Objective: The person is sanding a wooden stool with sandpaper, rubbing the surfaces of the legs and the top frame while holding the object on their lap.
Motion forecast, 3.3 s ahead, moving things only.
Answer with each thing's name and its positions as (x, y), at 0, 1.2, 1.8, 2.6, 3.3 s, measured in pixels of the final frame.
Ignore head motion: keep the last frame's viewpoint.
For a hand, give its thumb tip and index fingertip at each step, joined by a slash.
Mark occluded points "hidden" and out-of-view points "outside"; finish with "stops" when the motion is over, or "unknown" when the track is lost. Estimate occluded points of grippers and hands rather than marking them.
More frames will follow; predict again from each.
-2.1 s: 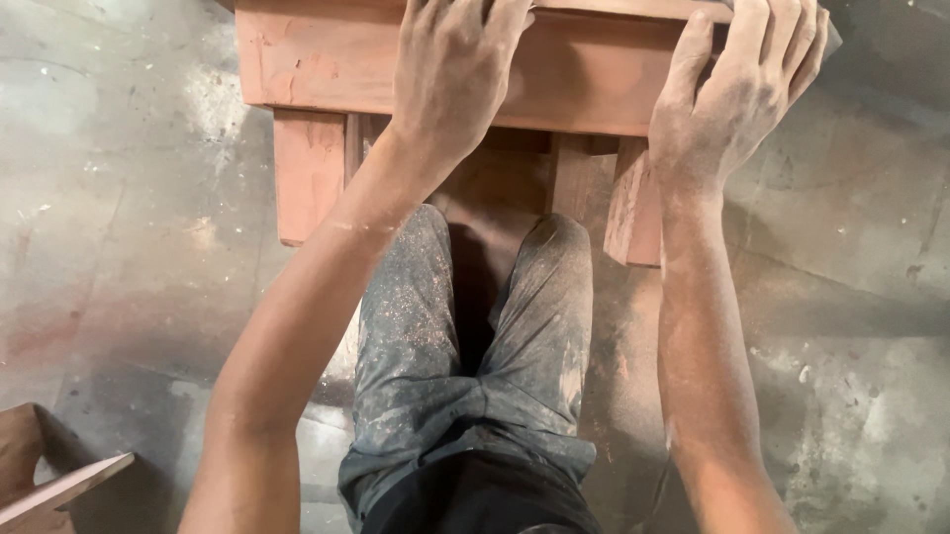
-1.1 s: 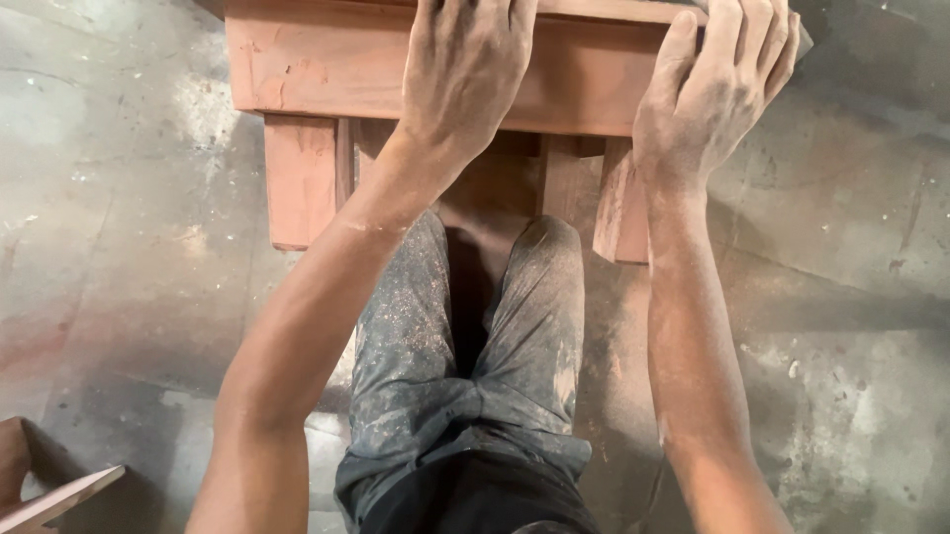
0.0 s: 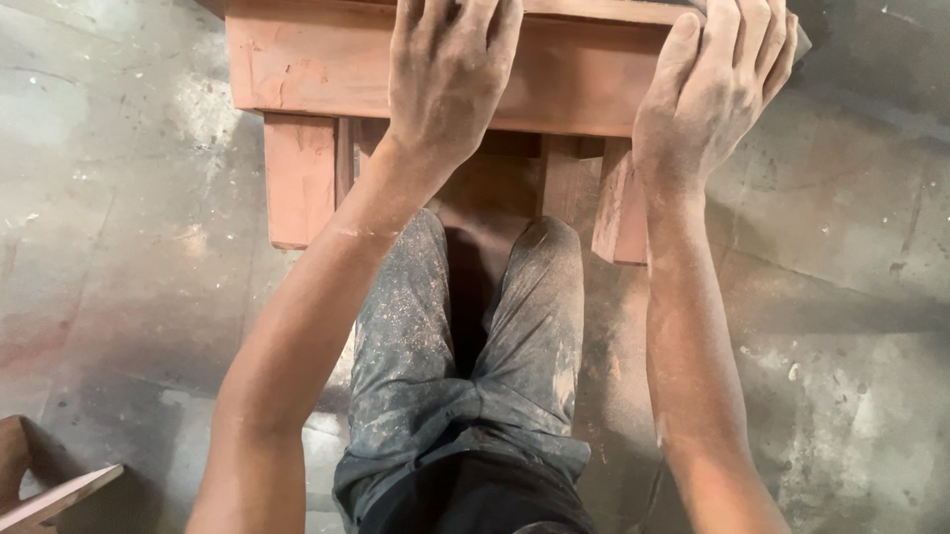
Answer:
wooden stool: (493, 85) (490, 86) (488, 88) (480, 80) (467, 84)
folded piece of sandpaper: (790, 37) (785, 38) (786, 48) (683, 46) (621, 105)
right hand: (694, 22)/outside (687, 21)/outside (680, 34)/outside (700, 87)/(683, 48) (618, 141)/(621, 125)

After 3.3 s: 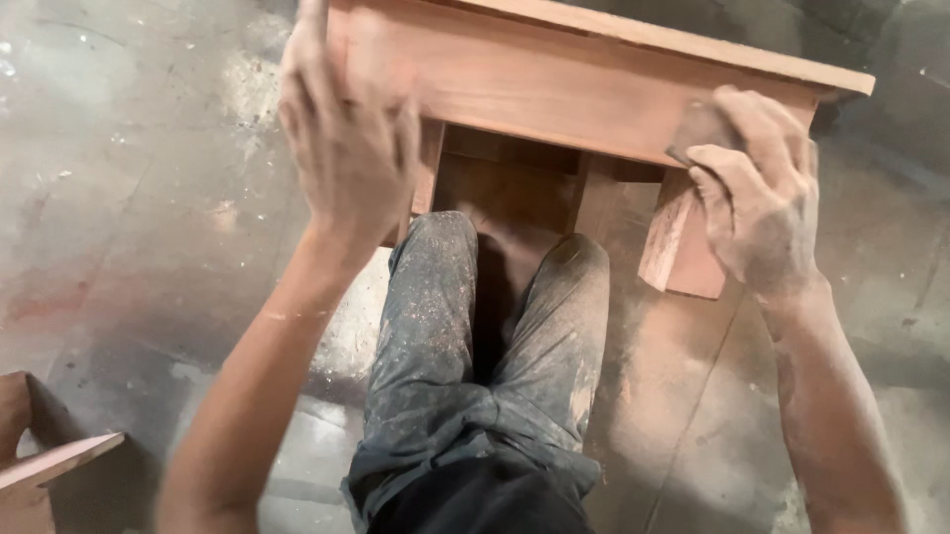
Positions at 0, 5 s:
left hand: (410, 87)/(373, 24) (390, 72)/(337, 11)

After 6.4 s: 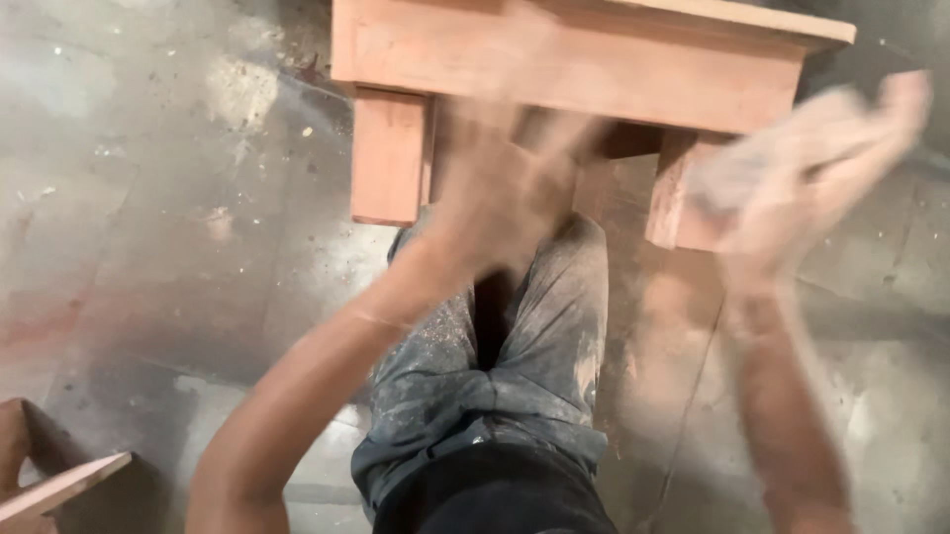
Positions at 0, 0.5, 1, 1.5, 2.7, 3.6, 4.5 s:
wooden stool: (564, 77) (571, 81) (559, 81) (541, 91) (550, 87) (542, 96) (525, 95)
folded piece of sandpaper: (764, 156) (591, 70) (630, 66) (645, 79) (509, 38) (613, 79) (730, 95)
left hand: (547, 164)/(574, 110) (567, 113)/(639, 100) (634, 114)/(677, 92) (642, 172)/(682, 92) (513, 138)/(564, 63) (615, 173)/(658, 80) (735, 194)/(774, 97)
right hand: (758, 133)/(786, 96) (759, 152)/(787, 122) (779, 164)/(772, 142) (732, 165)/(729, 146) (727, 176)/(722, 155) (716, 178)/(710, 160) (711, 186)/(710, 165)

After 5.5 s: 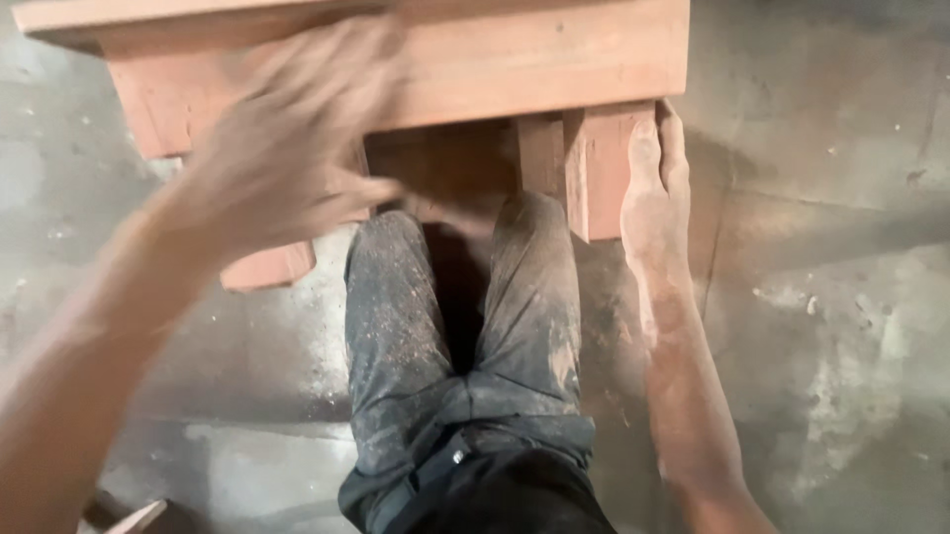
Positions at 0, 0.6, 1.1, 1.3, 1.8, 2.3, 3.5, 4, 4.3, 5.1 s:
folded piece of sandpaper: (319, 67) (366, 73) (265, 112) (471, 96) (216, 118) (333, 70) (355, 59) (454, 58) (585, 35) (436, 86)
left hand: (413, 191)/(415, 55) (487, 185)/(476, 41) (395, 206)/(377, 84) (546, 216)/(536, 79) (358, 206)/(327, 71) (404, 180)/(419, 60) (451, 165)/(465, 49) (499, 175)/(528, 67) (623, 154)/(641, 30) (523, 193)/(527, 71)
right hand: (649, 128)/(649, 95) (650, 122)/(654, 90) (654, 125)/(645, 94) (654, 124)/(644, 94) (671, 123)/(650, 100) (664, 123)/(651, 104) (665, 124)/(664, 105) (657, 131)/(646, 108) (654, 134)/(634, 109) (654, 130)/(631, 110)

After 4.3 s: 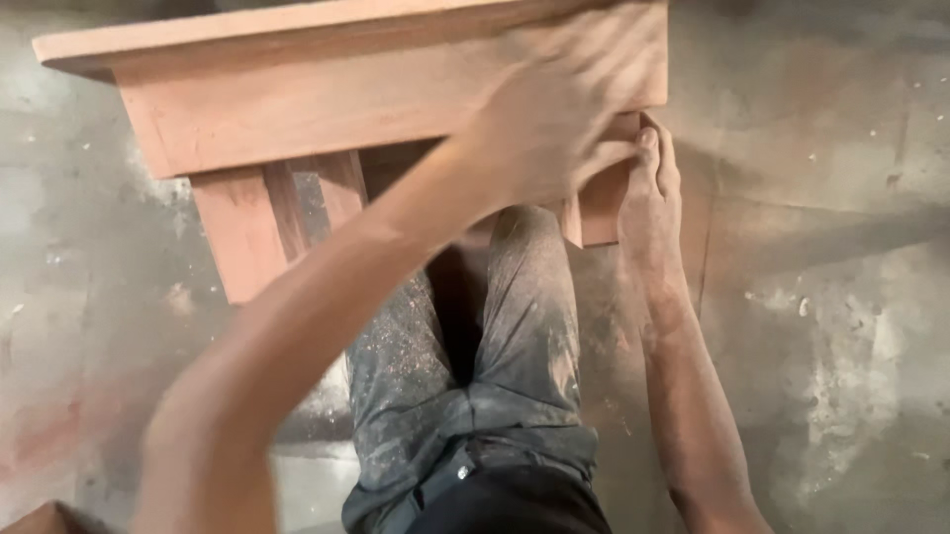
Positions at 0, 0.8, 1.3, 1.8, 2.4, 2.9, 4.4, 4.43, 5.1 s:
folded piece of sandpaper: (586, 44) (446, 93) (479, 88) (476, 87) (378, 89) (487, 79) (551, 90) (529, 93) (586, 88)
left hand: (624, 156)/(639, 39) (530, 194)/(532, 79) (541, 195)/(553, 79) (513, 198)/(528, 86) (490, 182)/(489, 75) (538, 191)/(551, 78) (605, 192)/(607, 77) (585, 190)/(588, 80) (652, 189)/(672, 89)
right hand: (653, 138)/(632, 115) (652, 134)/(629, 115) (658, 135)/(638, 114) (658, 134)/(639, 111) (670, 139)/(644, 122) (667, 146)/(635, 131) (650, 142)/(618, 128) (649, 144)/(615, 131) (652, 145)/(638, 118)

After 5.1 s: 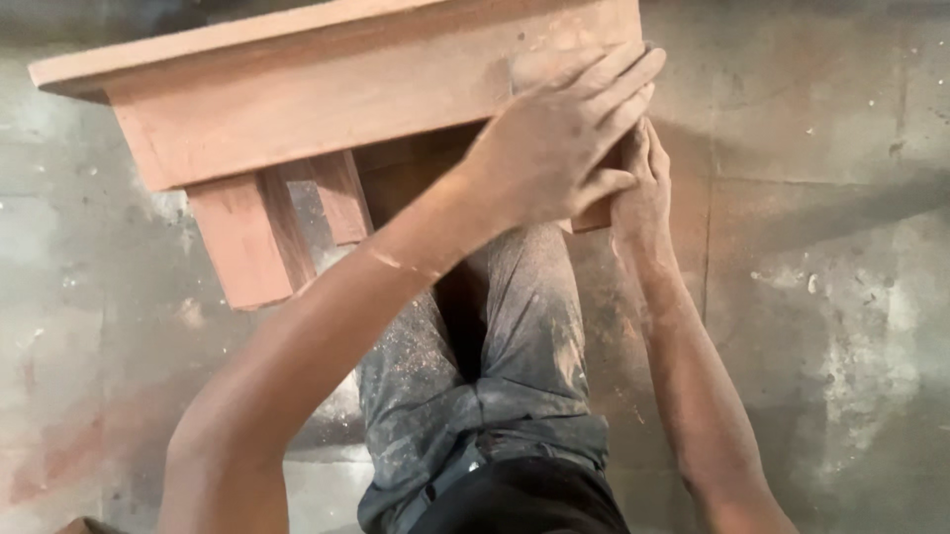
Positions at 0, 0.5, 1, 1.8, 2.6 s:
wooden stool: (386, 96) (377, 93) (372, 101) (418, 91) (374, 105)
folded piece of sandpaper: (564, 77) (571, 31) (383, 98) (362, 102) (353, 96)
left hand: (636, 173)/(650, 72) (620, 149)/(632, 24) (504, 195)/(475, 66) (474, 217)/(423, 93) (446, 180)/(420, 76)
right hand: (636, 130)/(622, 104) (636, 129)/(612, 110) (636, 121)/(618, 105) (655, 125)/(623, 115) (624, 135)/(680, 87)

